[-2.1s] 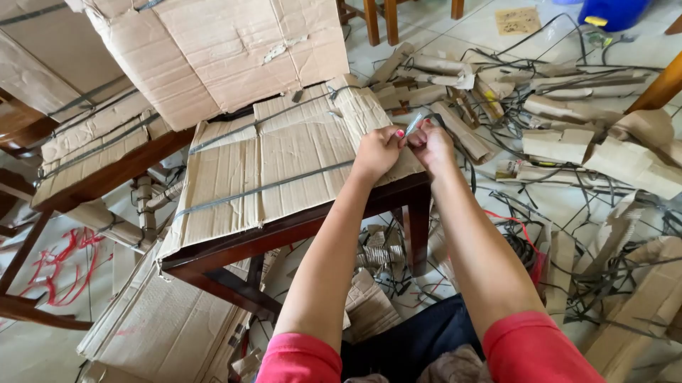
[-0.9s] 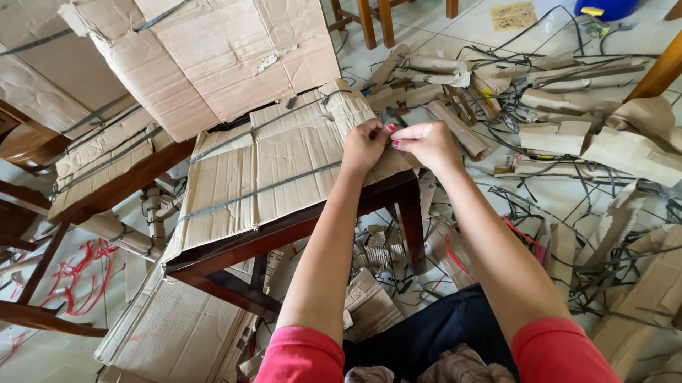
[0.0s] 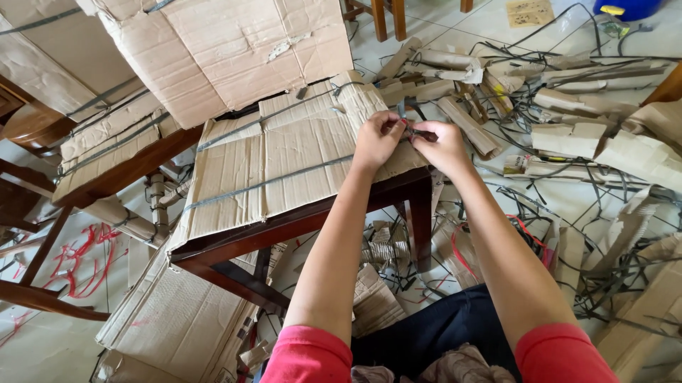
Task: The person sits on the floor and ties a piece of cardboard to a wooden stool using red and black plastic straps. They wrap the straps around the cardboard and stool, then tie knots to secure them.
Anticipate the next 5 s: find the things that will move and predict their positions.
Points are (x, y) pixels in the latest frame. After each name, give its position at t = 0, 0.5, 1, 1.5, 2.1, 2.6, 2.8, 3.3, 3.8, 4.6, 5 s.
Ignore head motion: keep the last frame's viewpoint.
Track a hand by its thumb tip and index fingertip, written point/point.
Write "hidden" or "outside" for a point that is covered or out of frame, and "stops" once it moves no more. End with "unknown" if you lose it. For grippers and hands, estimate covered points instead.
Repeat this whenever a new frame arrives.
gray-black plastic strap: (346, 159) (341, 163) (338, 167) (334, 162) (336, 163) (338, 166) (334, 165) (335, 161) (334, 167) (340, 164) (338, 162)
left hand: (403, 123)/(402, 119) (396, 124)/(401, 135) (391, 125)/(395, 132) (383, 150)/(386, 122) (400, 135)/(406, 140) (396, 147)/(401, 159) (397, 143)/(401, 149) (402, 138)/(398, 134) (401, 152)/(400, 135) (403, 141)/(407, 141) unknown
right hand: (412, 137)/(412, 126) (419, 133)/(417, 136) (432, 151)/(425, 154) (393, 134)/(399, 134) (400, 132)/(393, 126) (398, 115)/(397, 116) (402, 114)/(398, 119) (408, 129)/(410, 121) (420, 127)/(415, 122) (422, 139)/(419, 140) (540, 287)/(541, 290)

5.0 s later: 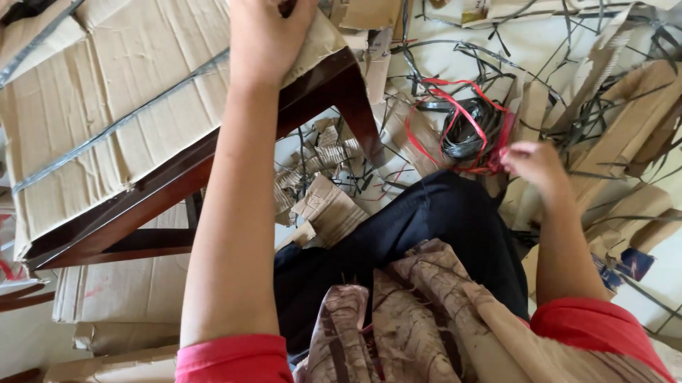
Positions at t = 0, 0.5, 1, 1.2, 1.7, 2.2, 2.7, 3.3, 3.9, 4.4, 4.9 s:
gray-black plastic strap: (222, 56) (215, 55) (216, 57) (216, 58) (219, 60) (214, 63) (213, 67) (212, 64) (213, 62) (209, 65) (203, 67)
pink utility knife with red cord: (503, 138) (500, 130) (495, 141) (522, 112) (435, 25) (387, 37) (351, 43) (331, 70) (326, 69) (317, 64) (311, 60)
right hand: (506, 156)/(506, 157) (491, 153)/(507, 152) (496, 138)/(500, 145) (530, 128)/(520, 133) (411, 82)/(412, 67) (372, 76)/(366, 72) (363, 67)/(362, 14) (336, 67)/(338, 16) (332, 69)/(332, 18) (328, 56)/(323, 6) (321, 55)/(320, 2)

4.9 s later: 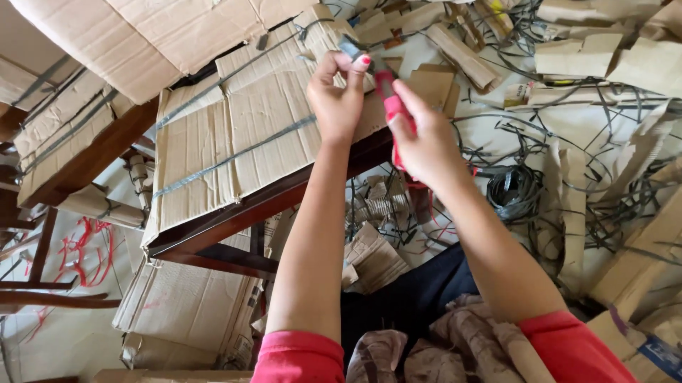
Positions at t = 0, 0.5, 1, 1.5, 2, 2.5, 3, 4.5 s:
pink utility knife with red cord: (395, 115) (465, 188) (461, 220) (460, 203) stops
small creased cardboard piece: (371, 259) (371, 259) (371, 259) (371, 259) (363, 267) (374, 252) (342, 282) (419, 171)
left hand: (364, 59)/(356, 74) (389, 74)/(396, 71) (382, 79)/(385, 108) (378, 318)/(382, 314) (399, 319)/(406, 308) (406, 300)/(407, 296) (362, 297)/(321, 250) (427, 160)/(404, 160)
right hand: (395, 117)/(397, 85) (468, 184)/(462, 189) (459, 208)/(460, 207) (423, 254)/(422, 253) (399, 254)/(406, 250) (422, 230)/(431, 219) (353, 219)/(356, 226) (430, 118)/(459, 79)

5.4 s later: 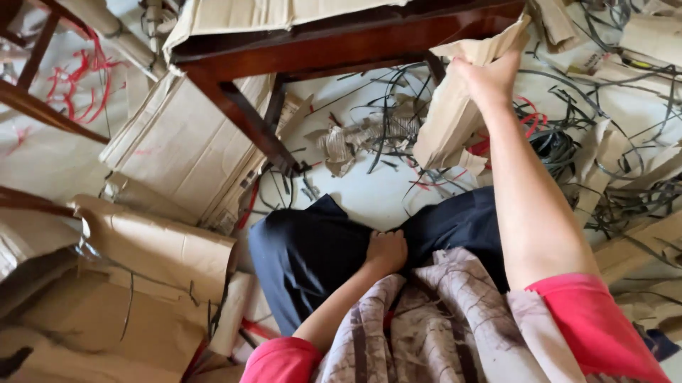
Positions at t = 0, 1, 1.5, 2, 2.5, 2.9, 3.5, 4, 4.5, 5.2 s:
small creased cardboard piece: (460, 101) (423, 124) (420, 130) (435, 129) (453, 115) (443, 128) (438, 125) (434, 122) (439, 116) (421, 129)
gray-black plastic strap: (386, 122) (384, 150) (408, 162) (433, 120) (472, 95) (465, 98) (458, 105) (399, 103) (401, 102) (380, 104)
left hand: (404, 236)/(398, 236) (392, 180)/(389, 169) (379, 239)/(386, 245) (446, 125)/(435, 91) (468, 93)/(451, 80) (458, 103)/(443, 87) (462, 101)/(442, 76) (411, 104)/(397, 112) (402, 91)/(398, 85) (362, 105)/(361, 96)
right hand: (457, 58)/(487, 39) (425, 99)/(464, 73) (412, 102)/(460, 69) (429, 110)/(438, 74) (455, 37)/(424, 49) (448, 81)/(443, 65) (449, 75)/(444, 75) (444, 80)/(438, 81) (419, 115)/(443, 84) (421, 94)/(470, 71)

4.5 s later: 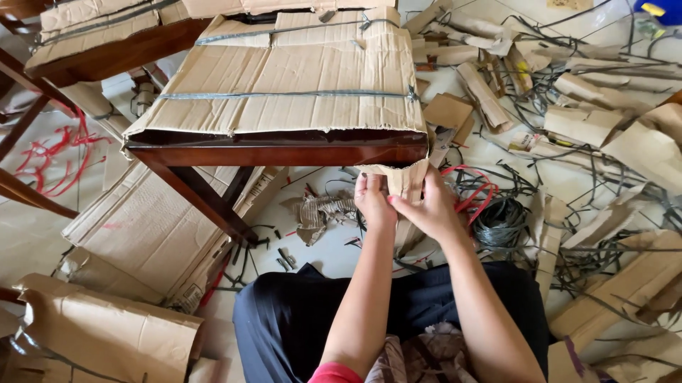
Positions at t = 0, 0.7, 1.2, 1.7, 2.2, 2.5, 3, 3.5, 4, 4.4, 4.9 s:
small creased cardboard piece: (407, 197) (394, 207) (395, 199) (389, 210) (405, 194) (397, 210) (396, 206) (407, 176) (408, 174) (405, 197) (408, 208)
gray-black plastic strap: (373, 183) (356, 184) (380, 193) (352, 198) (390, 173) (352, 168) (334, 185) (405, 191) (408, 187) (408, 178) (401, 173)
left hand: (374, 172)/(370, 167) (338, 184)/(337, 176) (367, 192)/(365, 182) (336, 204)/(334, 196) (372, 169)/(371, 163) (326, 172)/(319, 169) (327, 188)/(317, 193) (396, 191)/(389, 183) (400, 185)/(399, 176) (415, 176)/(410, 160) (427, 181)/(405, 187)
right hand: (390, 194)/(409, 167) (390, 176)/(430, 158) (390, 179)/(428, 158) (382, 170)/(423, 155) (386, 169)/(425, 156) (386, 183)/(421, 151) (381, 175)/(417, 149) (382, 169)/(421, 150) (387, 167)/(442, 137) (422, 146)/(426, 138) (403, 176)/(407, 158)

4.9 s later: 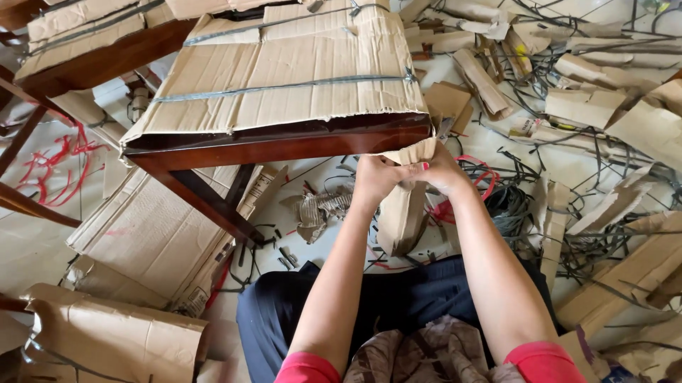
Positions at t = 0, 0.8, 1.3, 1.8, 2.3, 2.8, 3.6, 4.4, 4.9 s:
small creased cardboard piece: (403, 200) (398, 200) (401, 203) (400, 208) (413, 199) stops
gray-black plastic strap: (394, 165) (360, 160) (401, 171) (417, 176) (447, 176) (461, 174) (434, 187) (424, 182) (423, 177)
left hand: (421, 172)/(399, 179) (358, 163)/(359, 178) (403, 181)/(391, 190) (425, 183)/(421, 177) (430, 181)/(433, 170) (430, 177)/(435, 177) (423, 180)/(435, 179) (412, 198)/(423, 201) (396, 192)/(411, 199)
right hand: (397, 168)/(400, 149) (386, 176)/(403, 145) (394, 155)/(405, 138) (396, 170)/(411, 155) (445, 194)/(451, 161) (473, 181)/(479, 174) (428, 187)/(428, 180) (426, 169)/(425, 168) (438, 142)/(436, 145)

